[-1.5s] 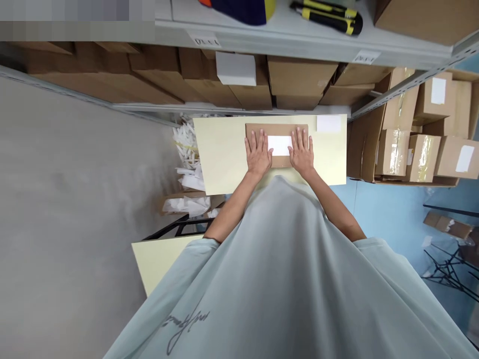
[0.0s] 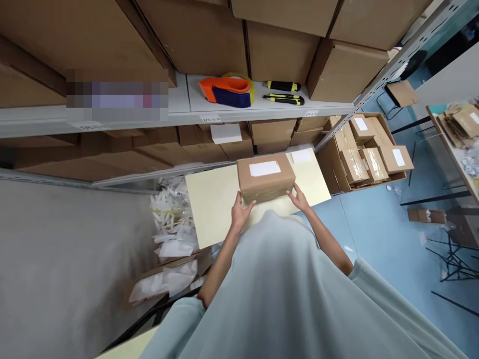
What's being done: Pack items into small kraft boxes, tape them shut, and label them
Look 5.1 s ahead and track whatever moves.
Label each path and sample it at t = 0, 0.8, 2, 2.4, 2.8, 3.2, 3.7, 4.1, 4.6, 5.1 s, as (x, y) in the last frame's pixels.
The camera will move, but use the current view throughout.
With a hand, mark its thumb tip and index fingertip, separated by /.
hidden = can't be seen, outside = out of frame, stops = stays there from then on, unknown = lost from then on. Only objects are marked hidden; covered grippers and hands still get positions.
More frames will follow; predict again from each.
taped kraft box with white label: (266, 177) (269, 185) (387, 137) (389, 113) (395, 116) (386, 108) stops
left hand: (257, 198)/(242, 186) (248, 191)/(247, 191) (373, 142)/(361, 137) (377, 122)/(374, 115) (372, 133)/(370, 125) (369, 140)/(370, 135) (368, 145)/(369, 142) (359, 156)/(359, 153) (370, 150)/(370, 146) (382, 114)/(376, 107)
right hand: (286, 189)/(288, 181) (292, 185)/(293, 186) (416, 141)/(410, 138) (410, 119)/(406, 120) (394, 132)/(390, 132) (392, 134)/(387, 135) (390, 133)/(382, 136) (380, 143)/(372, 145) (400, 154)/(393, 157) (408, 113)/(405, 116)

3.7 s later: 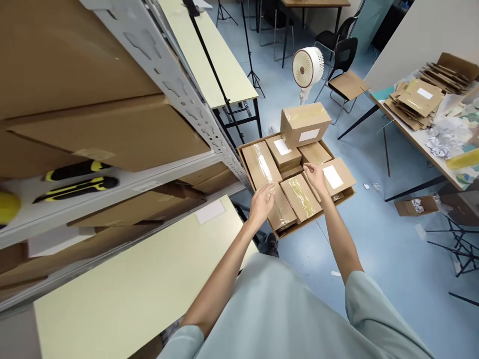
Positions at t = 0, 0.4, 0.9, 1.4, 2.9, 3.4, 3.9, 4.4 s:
taped kraft box with white label: (305, 125) (305, 125) (305, 125) (305, 125) (324, 134) (315, 129) (310, 130) (310, 130)
left hand: (273, 192)/(277, 185) (258, 216)/(262, 208) (262, 211)/(266, 201) (286, 142)/(279, 133) (315, 152)/(310, 135) (312, 146)/(302, 136) (302, 173)/(302, 168) (224, 271)/(220, 256)
right hand: (303, 164)/(301, 165) (286, 186)/(286, 186) (314, 197)/(315, 196) (329, 125)/(332, 125) (348, 132)/(339, 130) (332, 131)/(327, 126) (335, 144)/(335, 138) (263, 227)/(258, 215)

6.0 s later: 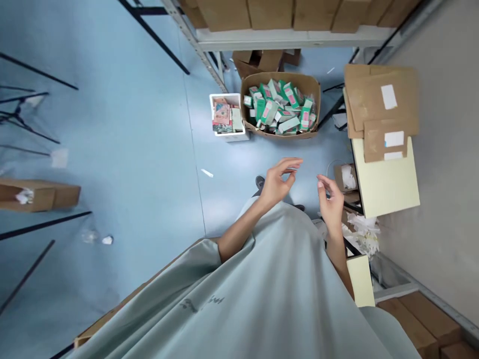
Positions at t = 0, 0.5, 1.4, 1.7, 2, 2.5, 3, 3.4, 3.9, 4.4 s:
pink illustrated book: (222, 114) (222, 114) (222, 114) (218, 117) (218, 118) (212, 113) (221, 95) (267, 169) (291, 294) outside
left hand: (293, 174)/(304, 163) (166, 119)/(167, 111) (204, 124)/(200, 122) (211, 124)/(209, 123) (212, 122)/(209, 121) (211, 113)/(209, 117) (200, 82)/(196, 86) (248, 155)/(252, 153) (301, 309)/(301, 283) (357, 355)/(351, 343)
right hand: (320, 182)/(316, 177) (209, 112)/(211, 114) (205, 114)/(207, 118) (213, 124)/(213, 126) (216, 127)/(215, 128) (214, 122)/(213, 123) (225, 93)/(231, 101) (266, 181)/(273, 183) (282, 331)/(285, 315) outside

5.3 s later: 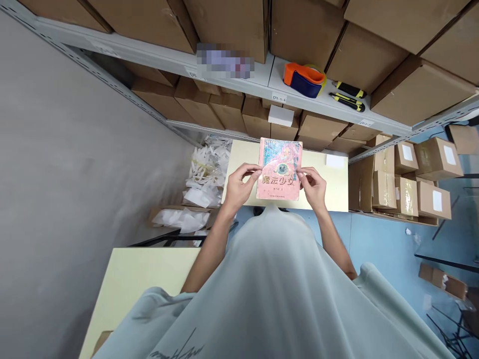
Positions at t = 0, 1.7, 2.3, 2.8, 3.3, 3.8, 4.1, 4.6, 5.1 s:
pink illustrated book: (280, 170) (274, 160) (244, 160) stops
white foam wrapping sheet: hidden hidden hidden hidden (206, 193) (206, 193) (206, 193) (208, 195) (189, 199)
left hand: (261, 170)/(260, 170) (274, 176)/(281, 169) (233, 164)/(234, 160) (228, 177)/(229, 173) (204, 209)/(204, 207) (191, 208)/(188, 208) (194, 199)/(190, 197) (193, 199)/(189, 200) (160, 196)/(160, 198)

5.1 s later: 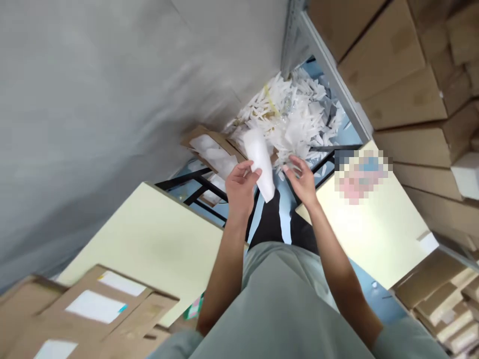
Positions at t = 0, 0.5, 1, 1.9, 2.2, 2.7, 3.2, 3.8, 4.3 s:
white foam wrapping sheet: (259, 164) (353, 215) (358, 222) (354, 215) (359, 218) (361, 214) (366, 208) (368, 209) (383, 220)
left hand: (260, 169)/(253, 165) (384, 233)/(377, 222) (376, 237)/(380, 234) (357, 228)/(354, 229) (372, 230)/(369, 222) (371, 220)/(371, 221) (365, 223)/(363, 215) (357, 219)/(359, 212) (371, 224)/(369, 216)
right hand: (281, 167)/(285, 158) (401, 251)/(383, 231) (386, 244)/(379, 241) (370, 239)/(370, 232) (370, 239)/(372, 231) (384, 234)/(381, 234) (397, 217)/(394, 210) (377, 230)/(370, 227) (416, 266)/(407, 260)

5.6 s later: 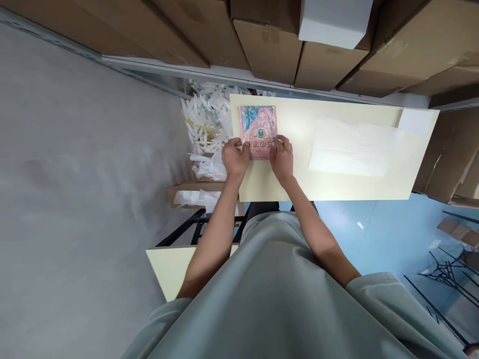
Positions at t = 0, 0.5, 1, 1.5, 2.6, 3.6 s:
pink illustrated book: (259, 132) (335, 143) (337, 144) (330, 147) (290, 167) (306, 163)
white foam wrapping sheet: (353, 148) (353, 148) (353, 148) (353, 146) hidden (322, 155)
left hand: (245, 143)/(243, 143) (321, 149)/(315, 156) (320, 148)/(317, 145) (307, 152)/(305, 152) unknown
right hand: (273, 147)/(269, 138) (347, 150)/(341, 147) (348, 149)/(345, 149) (342, 154)/(339, 153) (302, 173)/(300, 164) (296, 185)/(295, 182)

